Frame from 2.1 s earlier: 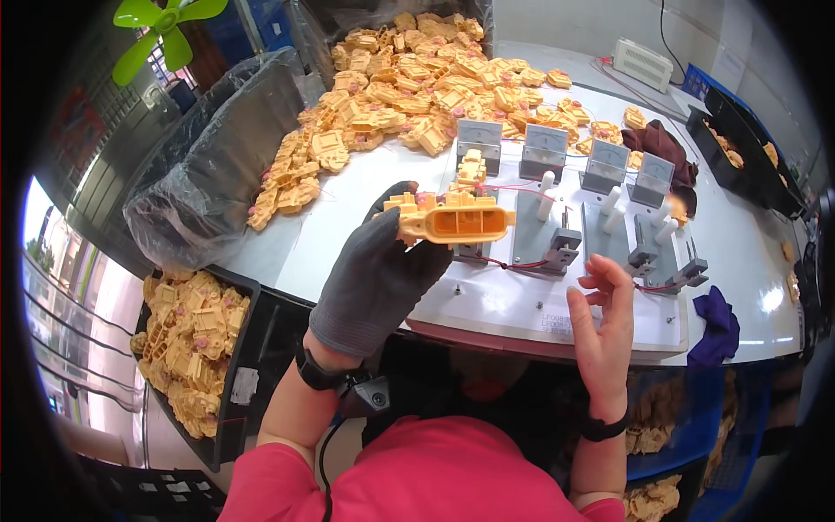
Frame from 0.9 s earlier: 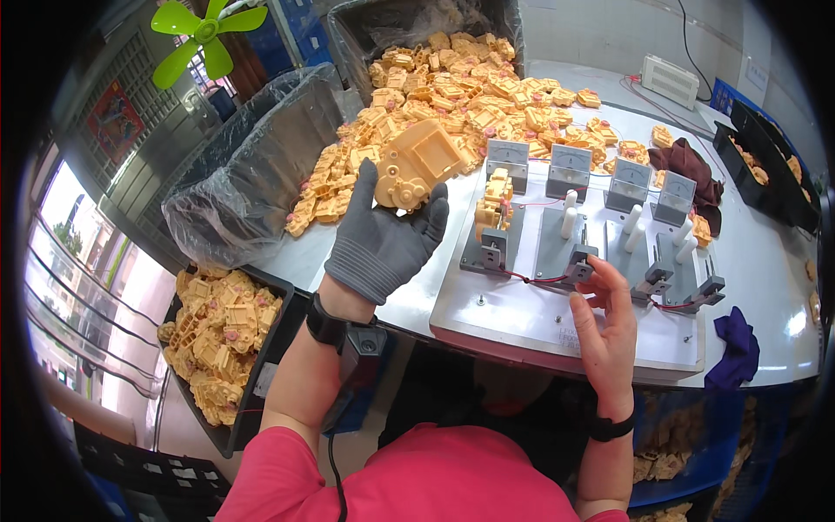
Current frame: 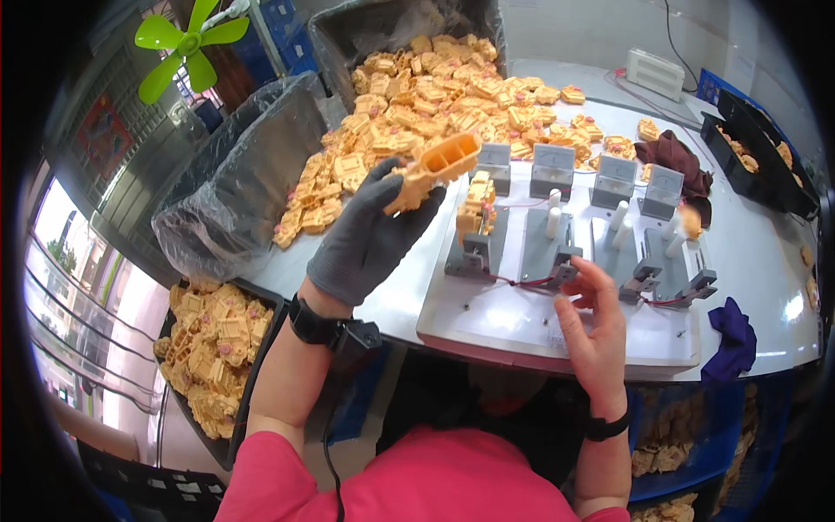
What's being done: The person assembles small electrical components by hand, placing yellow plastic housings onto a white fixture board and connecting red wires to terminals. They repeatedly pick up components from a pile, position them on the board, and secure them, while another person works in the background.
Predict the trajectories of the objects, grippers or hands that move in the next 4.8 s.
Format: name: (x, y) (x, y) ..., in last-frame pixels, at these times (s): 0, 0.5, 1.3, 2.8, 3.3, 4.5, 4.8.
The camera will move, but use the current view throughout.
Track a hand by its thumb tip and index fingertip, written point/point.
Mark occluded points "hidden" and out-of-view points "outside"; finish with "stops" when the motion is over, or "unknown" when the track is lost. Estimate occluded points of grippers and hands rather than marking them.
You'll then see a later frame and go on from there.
yellow plastic gearbox housing: (433, 170) (451, 177) (545, 194) (552, 222) stops
yellow plastic gearbox housing: hidden hidden hidden (448, 193) (436, 239) (370, 219) (365, 218)
left hand: (387, 182)/(401, 163) (409, 182)/(418, 158) (533, 216)/(554, 184) (440, 209)/(436, 173) (419, 264)/(430, 224) (333, 237)/(374, 217) (337, 237)/(377, 211)
right hand: (556, 307)/(575, 263) (553, 308)/(570, 266) (546, 317)/(560, 287) (545, 337)/(557, 330) (547, 332)/(558, 324) (656, 288)/(668, 266) (651, 294)/(660, 273)

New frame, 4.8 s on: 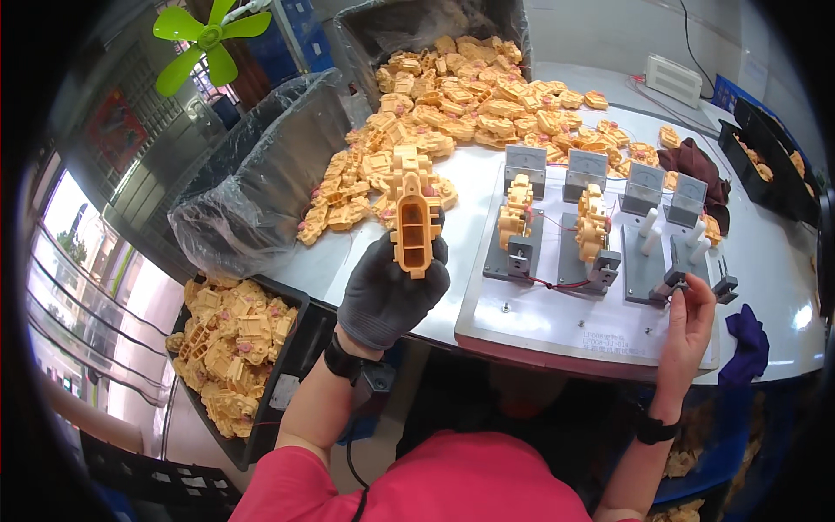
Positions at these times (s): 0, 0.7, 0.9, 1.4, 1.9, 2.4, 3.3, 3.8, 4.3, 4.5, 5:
yellow plastic gearbox housing: (412, 213) (412, 215) (425, 201) (535, 151) (619, 154) (655, 225) (656, 236) stops
left hand: (382, 231)/(423, 206) (388, 240)/(413, 187) (414, 234)/(434, 183) (529, 170)/(529, 113) (601, 159)/(629, 134) (634, 208)/(665, 215) (445, 290)/(441, 252) (452, 288)/(459, 273) (430, 284)/(437, 268) (440, 289)/(432, 262) (405, 283)/(436, 268)
right hand: (679, 296)/(687, 276) (672, 298)/(682, 275) (668, 300)/(682, 276) (658, 304)/(669, 297) (652, 309)/(668, 296) (652, 309)/(667, 296) (652, 324)/(657, 318) (653, 340)/(652, 332) (645, 334)/(649, 328) stops

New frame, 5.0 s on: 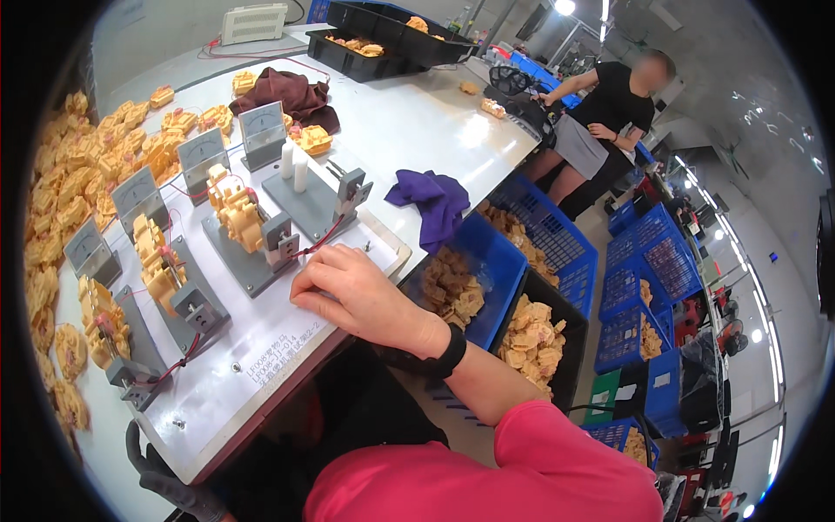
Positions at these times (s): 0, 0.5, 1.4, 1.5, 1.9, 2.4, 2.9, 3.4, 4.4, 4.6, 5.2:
left hand: (133, 471)/(131, 422) (132, 454)/(119, 430) (136, 457)/(125, 429) (142, 456)/(128, 431) (141, 454)/(131, 429) (134, 452)/(126, 424) stops

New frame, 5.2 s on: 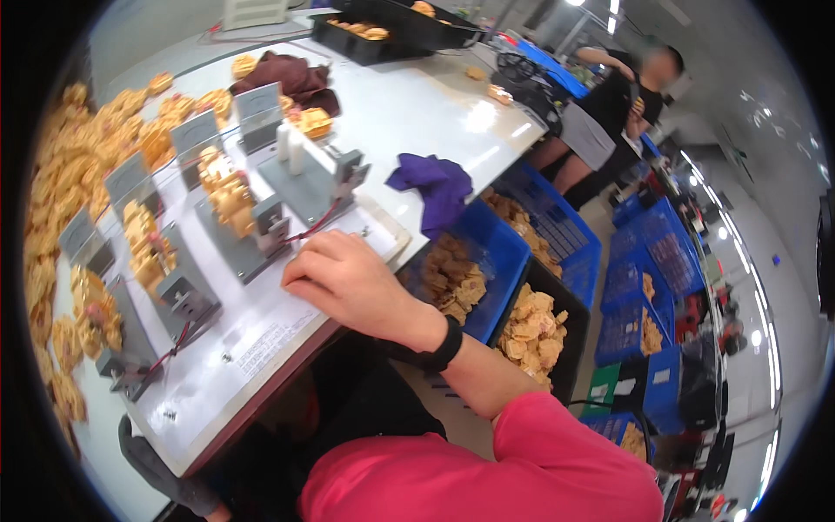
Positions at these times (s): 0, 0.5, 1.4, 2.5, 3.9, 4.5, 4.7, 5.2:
left hand: (141, 442)/(128, 416) (144, 436)/(143, 413) (140, 432)/(138, 411) (152, 429)/(143, 410) (187, 412)/(176, 401) (191, 410)/(180, 402) (190, 408)/(178, 401) (195, 412)/(183, 407)
right hand: (296, 288)/(297, 281) (317, 284)/(316, 276) (317, 285)/(314, 276) (323, 272)/(320, 260) (258, 343)/(248, 336) stops

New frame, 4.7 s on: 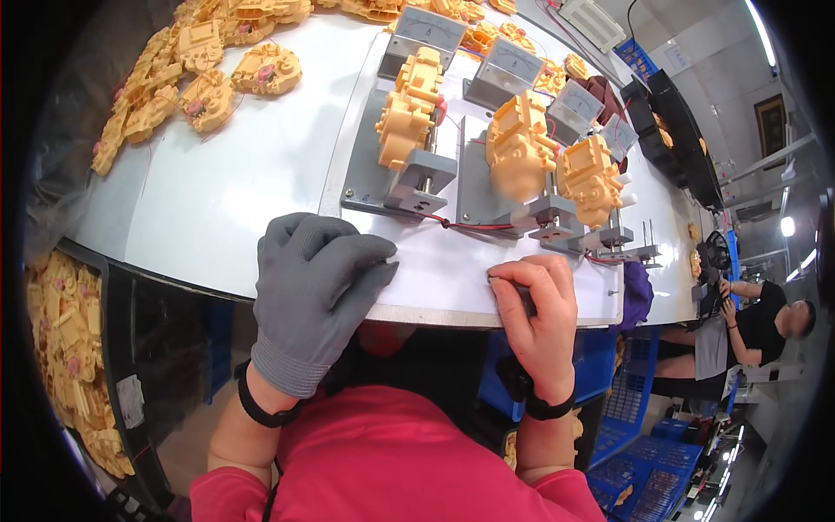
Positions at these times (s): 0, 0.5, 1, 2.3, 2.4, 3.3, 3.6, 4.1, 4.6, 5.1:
left hand: (381, 269)/(377, 252) (375, 274)/(374, 261) (361, 273)/(358, 260) (324, 248)/(322, 236) (316, 248)/(315, 237) (314, 241)/(313, 230) (319, 241)/(318, 229) (372, 271)/(371, 257) (382, 270)/(380, 254) (384, 272)/(379, 256)
right hand: (495, 283)/(500, 274) (495, 283)/(500, 274) (487, 285)/(492, 275) (477, 280)/(488, 275) (474, 280)/(485, 276) (474, 279)/(487, 276) (480, 278)/(494, 275) (491, 287)/(499, 279) stops

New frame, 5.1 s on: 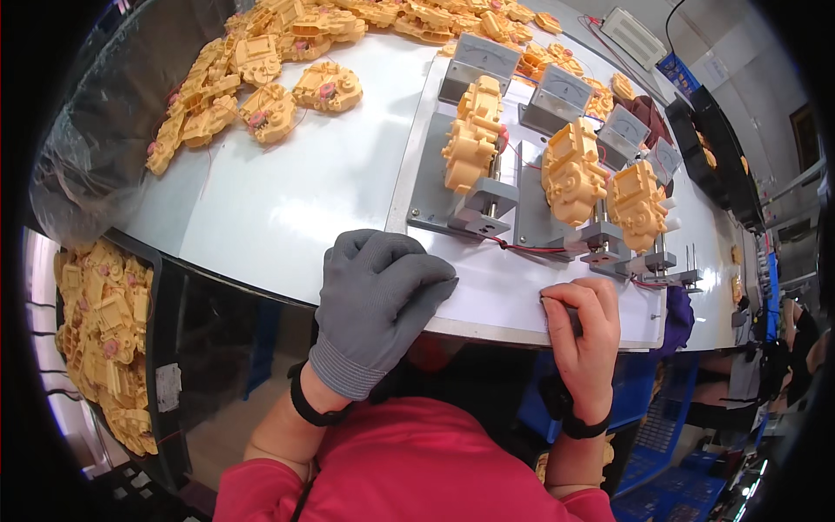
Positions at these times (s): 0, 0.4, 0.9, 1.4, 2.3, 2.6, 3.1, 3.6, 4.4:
left hand: (443, 286)/(440, 271) (445, 286)/(447, 268) (475, 277)/(463, 267) (440, 283)/(439, 268) (438, 273)/(437, 260) unknown
right hand: (545, 304)/(552, 295) (552, 301)/(558, 292) (566, 290)/(572, 289) (551, 298)/(555, 290) (547, 300)/(552, 293) (545, 301)/(551, 293) (504, 314)/(534, 276) (453, 266)/(495, 197) (426, 301)/(455, 238)

